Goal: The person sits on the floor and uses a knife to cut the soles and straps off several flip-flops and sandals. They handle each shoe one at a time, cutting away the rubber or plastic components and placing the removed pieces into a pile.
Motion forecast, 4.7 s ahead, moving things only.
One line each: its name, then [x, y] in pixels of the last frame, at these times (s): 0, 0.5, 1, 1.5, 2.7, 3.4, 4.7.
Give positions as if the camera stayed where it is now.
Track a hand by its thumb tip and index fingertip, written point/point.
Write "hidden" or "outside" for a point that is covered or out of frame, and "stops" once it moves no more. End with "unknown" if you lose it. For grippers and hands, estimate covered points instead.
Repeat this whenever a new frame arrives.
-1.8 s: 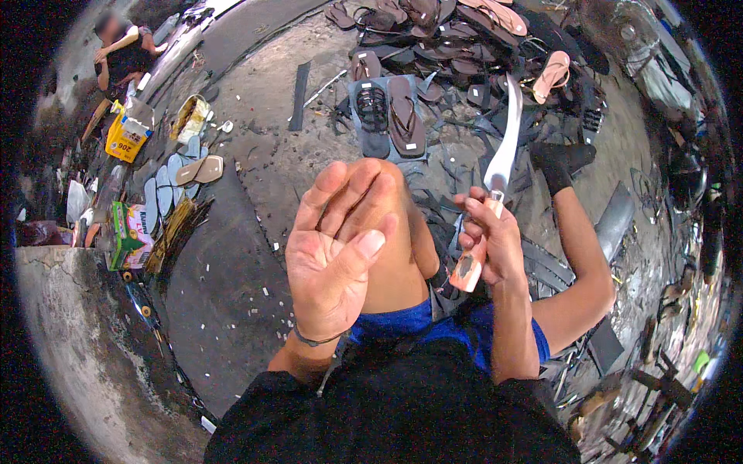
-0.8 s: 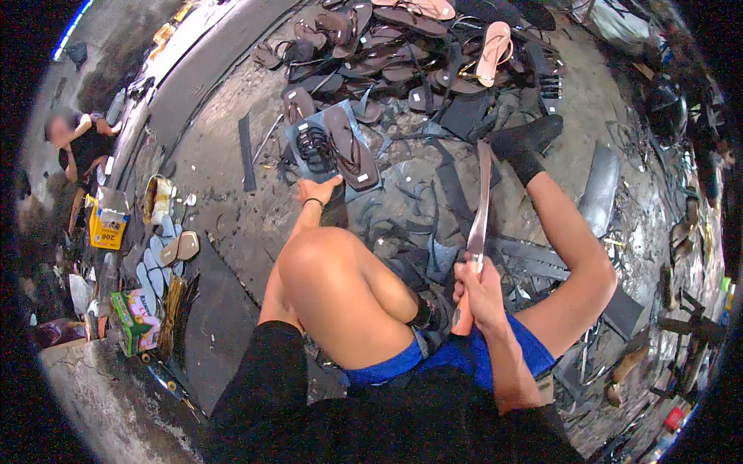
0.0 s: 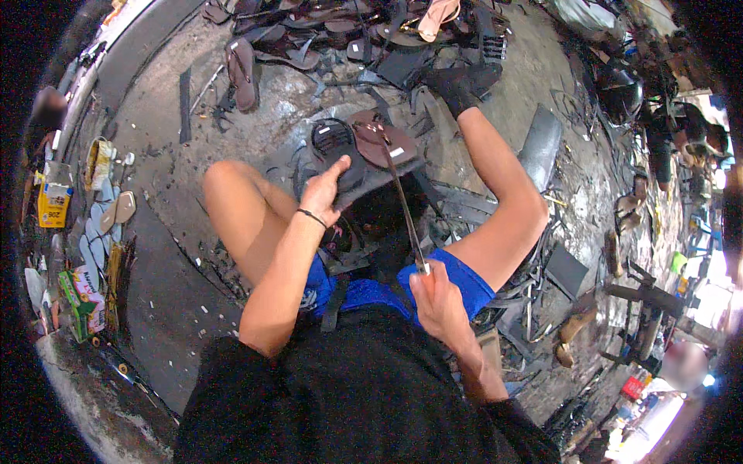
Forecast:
long knife with orange handle: [410, 226] [389, 218] [364, 184] hidden [400, 81] [393, 155] [328, 231]
black multi-strap sandal: [336, 148] [332, 168] [329, 166] [329, 166] [311, 210] [314, 216] [324, 312]
brown flip-flop with white sticker: [382, 138] [375, 152] [373, 153] [374, 153] [402, 163] stops
left hand: [346, 153]/[353, 161] [342, 177]/[351, 184] [344, 176]/[351, 179] [343, 175]/[349, 181] [319, 238]/[322, 222] [260, 228]/[290, 188] [331, 261]/[320, 229]
right hand: [414, 277]/[425, 263] [396, 267]/[401, 276] [374, 226]/[379, 229] [362, 207]/[364, 191] [386, 116]/[356, 128] [352, 262]/[361, 234] [413, 281]/[411, 256]

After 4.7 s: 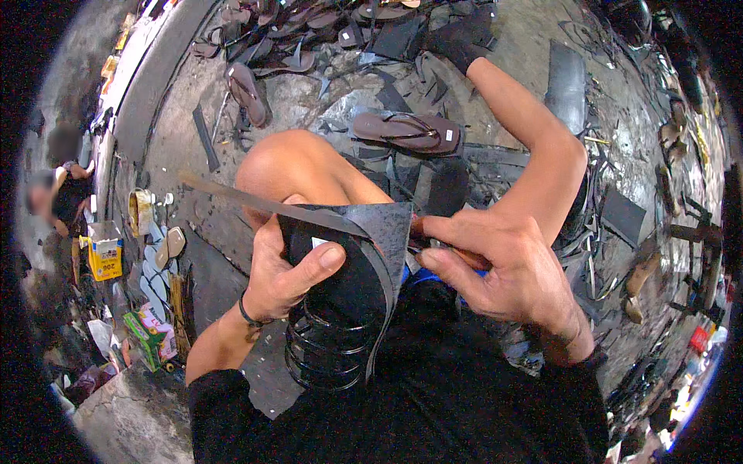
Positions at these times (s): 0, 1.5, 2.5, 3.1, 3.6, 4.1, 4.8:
long knife with orange handle: [331, 220] [411, 194] [341, 227] [312, 175] [337, 110] [329, 183] [356, 268]
black multi-strap sandal: [337, 302] [325, 179] [312, 228] [306, 220] [313, 230] [315, 241] [297, 300]
left hand: [339, 249]/[331, 219] [353, 206]/[361, 188] [317, 258]/[330, 236] [301, 250]/[327, 223] [319, 266]/[328, 254] [278, 248]/[272, 206] [246, 231]/[268, 214]
right hand: [430, 256]/[424, 229] [462, 265]/[471, 241] [403, 270]/[401, 248] [361, 210]/[354, 176] [351, 170]/[356, 181] [377, 279]/[389, 260] [424, 302]/[421, 279]

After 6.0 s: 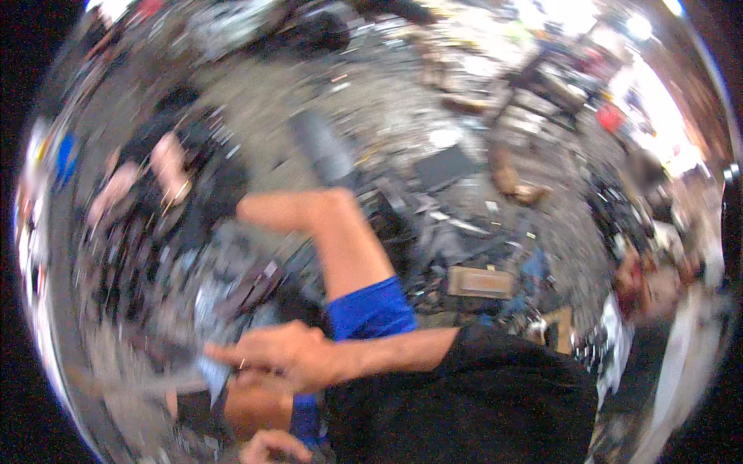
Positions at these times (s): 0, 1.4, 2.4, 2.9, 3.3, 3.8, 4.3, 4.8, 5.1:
long knife with orange handle: [174, 379] [285, 375] [254, 411] [191, 403] [184, 330] [230, 245] [239, 252] [250, 261] [264, 271]
black multi-strap sandal: [207, 412] [199, 404] [231, 423] [229, 424] [253, 390] [239, 382] [246, 386] [242, 380] [256, 382]
left hand: [285, 463]/[280, 438] [181, 399]/[187, 377] [232, 424]/[245, 409] [224, 425]/[239, 413] [297, 410]/[279, 405] [250, 440]/[228, 442] [259, 445]/[240, 455] [242, 429]/[230, 429] [269, 415]/[250, 406]
right hand: [250, 389]/[210, 354] [340, 369]/[327, 354] [299, 400]/[286, 386] [222, 400]/[213, 384] [224, 365]/[230, 356] [274, 302]/[241, 292] [282, 299]/[248, 296] [292, 336]/[266, 318] [308, 361]/[281, 340]

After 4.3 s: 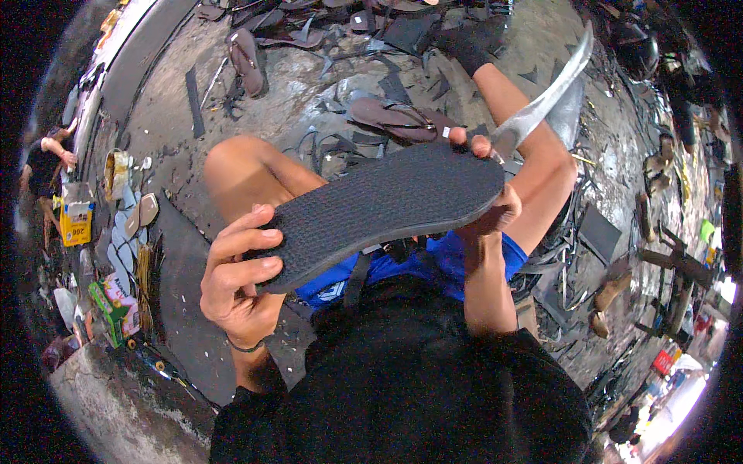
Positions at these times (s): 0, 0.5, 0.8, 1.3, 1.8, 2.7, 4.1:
long knife with orange handle: [528, 118] [536, 139] [542, 162] [489, 9] [344, 156] [444, 172] [311, 206]
black multi-strap sandal: [383, 209] [376, 196] [379, 211] hidden hidden hidden hidden
brown flip-flop with white sticker: [402, 121] [402, 121] [402, 121] [402, 121] [329, 145] [330, 210] [307, 227]
left hand: [301, 268]/[273, 262] [294, 229]/[288, 219] [344, 247]/[347, 225] [321, 157]/[309, 134] [309, 139]/[312, 143] [280, 160]/[303, 151] [290, 240]/[316, 234]
right hand: [505, 190]/[480, 147] [479, 225]/[475, 183] [457, 255]/[467, 215] [458, 1]/[457, 19] [368, 178]/[371, 164] [403, 235]/[407, 214] [366, 239]/[361, 212]

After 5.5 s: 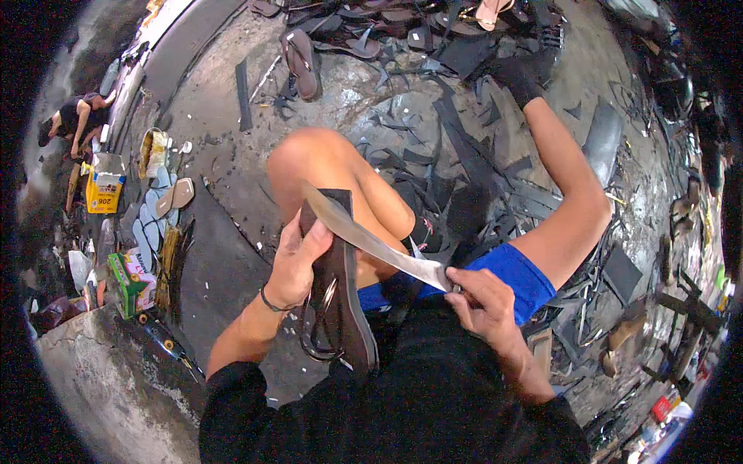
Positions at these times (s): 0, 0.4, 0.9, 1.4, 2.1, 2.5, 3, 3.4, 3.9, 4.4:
long knife with orange handle: [389, 254] [377, 225] [383, 119] [432, 201] [423, 192] [401, 246] [358, 166] [422, 195] [383, 271] [351, 198]
brown flip-flop with white sticker: [339, 284] [360, 278] [378, 174] [369, 166] [363, 205] [358, 216] [353, 219] [388, 244] [342, 279] [352, 283]
left hand: [318, 215]/[336, 208] [371, 246]/[376, 217] [374, 231]/[349, 186] [355, 160]/[391, 144] [383, 239]/[393, 223] [352, 228]/[382, 232] [359, 236]/[382, 244] [386, 255]/[385, 230] [289, 197]/[310, 184] [327, 230]/[338, 204]
right hand: [445, 297]/[448, 271] [460, 262]/[454, 228] [452, 216]/[451, 152] [464, 264]/[485, 237] [426, 270]/[431, 244] [449, 296]/[451, 273] [395, 203]/[400, 182] [404, 230]/[419, 221] [442, 320]/[446, 296] [406, 237]/[409, 214]

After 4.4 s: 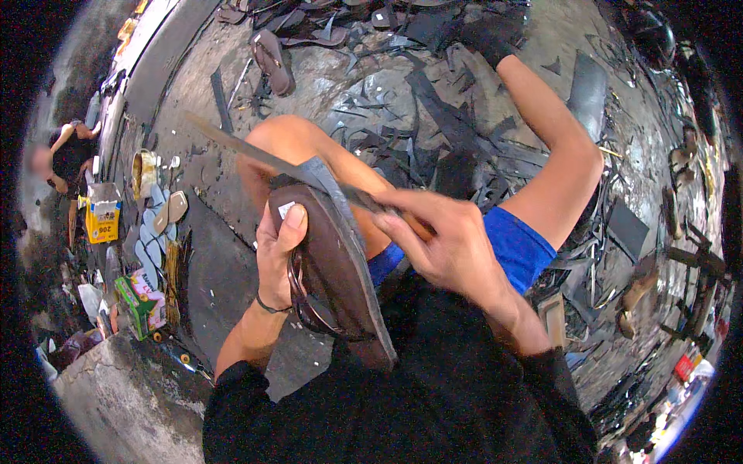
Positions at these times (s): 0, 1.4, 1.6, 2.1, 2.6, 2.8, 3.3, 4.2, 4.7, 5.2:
long knife with orange handle: [319, 182] [523, 179] [467, 168] [416, 225] [362, 213] [376, 200] outside [240, 330] [167, 299] hidden
brown flip-flop with white sticker: [331, 269] [357, 125] [342, 148] [337, 184] [325, 205] [332, 207] outside hidden hidden hidden
left hand: [296, 217]/[308, 190] [383, 165]/[375, 135] [363, 167]/[363, 143] [354, 215]/[358, 186] [341, 251]/[352, 224] [352, 263]/[360, 234] [319, 247]/[313, 207] [260, 323]/[262, 333] [162, 308]/[175, 310] [297, 219]/[282, 200]
right hand: [381, 214]/[382, 190] [519, 202]/[521, 173] [495, 251]/[502, 228] [467, 282]/[474, 260] [410, 258]/[414, 233] [398, 223]/[402, 207] outside [252, 40]/[249, 25] outside [517, 297]/[543, 304]

